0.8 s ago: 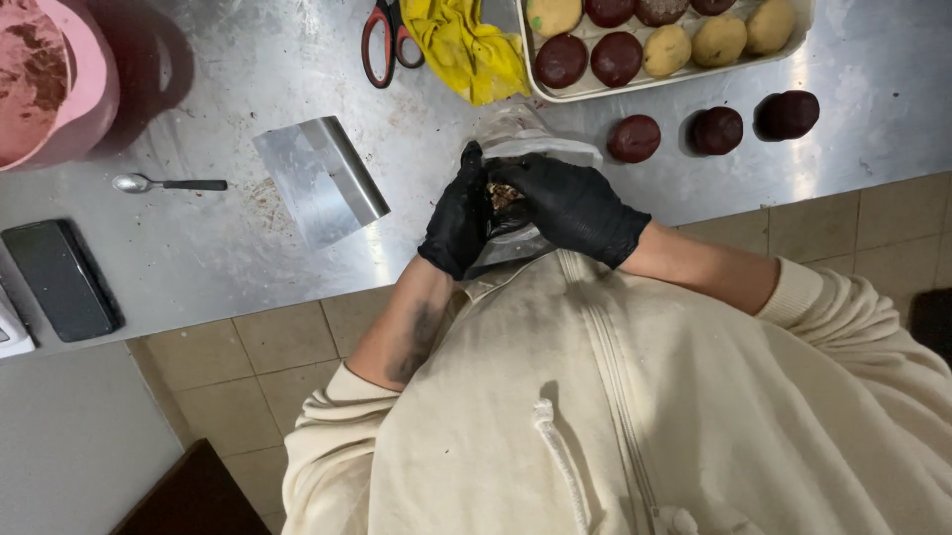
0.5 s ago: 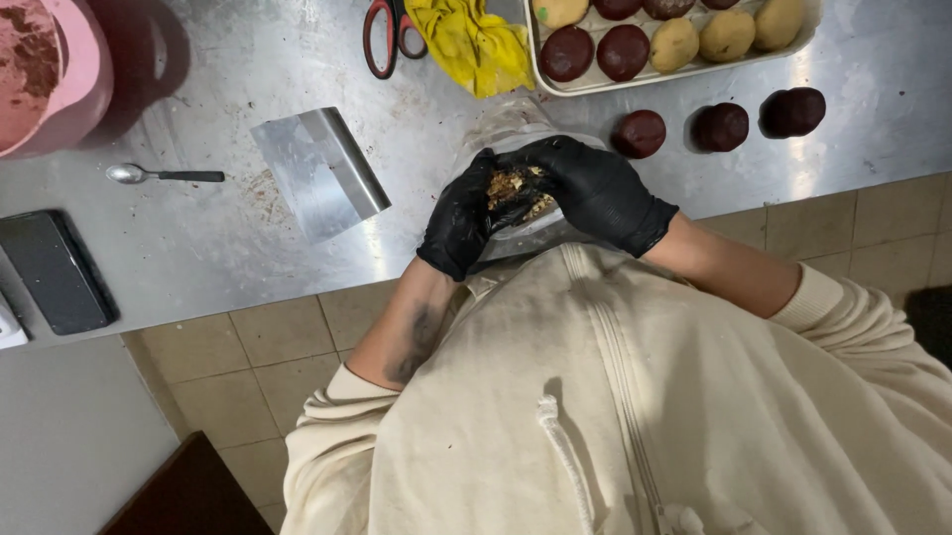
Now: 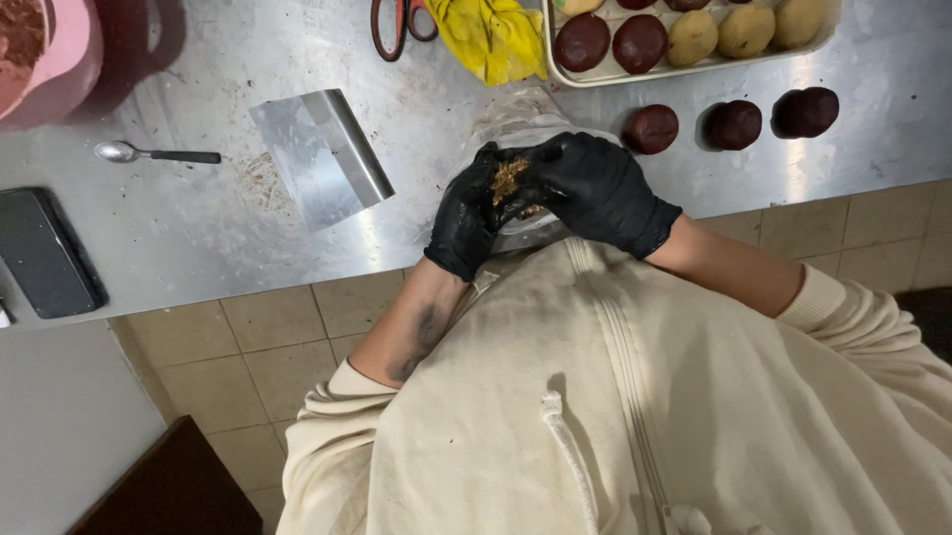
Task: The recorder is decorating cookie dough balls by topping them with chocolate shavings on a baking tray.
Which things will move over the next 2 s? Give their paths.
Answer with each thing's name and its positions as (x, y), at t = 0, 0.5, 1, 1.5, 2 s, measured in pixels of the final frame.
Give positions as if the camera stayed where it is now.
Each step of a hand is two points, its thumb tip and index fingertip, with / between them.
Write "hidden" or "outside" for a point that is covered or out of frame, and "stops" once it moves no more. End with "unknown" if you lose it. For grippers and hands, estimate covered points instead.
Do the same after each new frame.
left hand: (489, 155)/(522, 152) (499, 167)/(521, 151) (507, 171)/(524, 150) (504, 169)/(527, 149) (498, 167)/(521, 145)

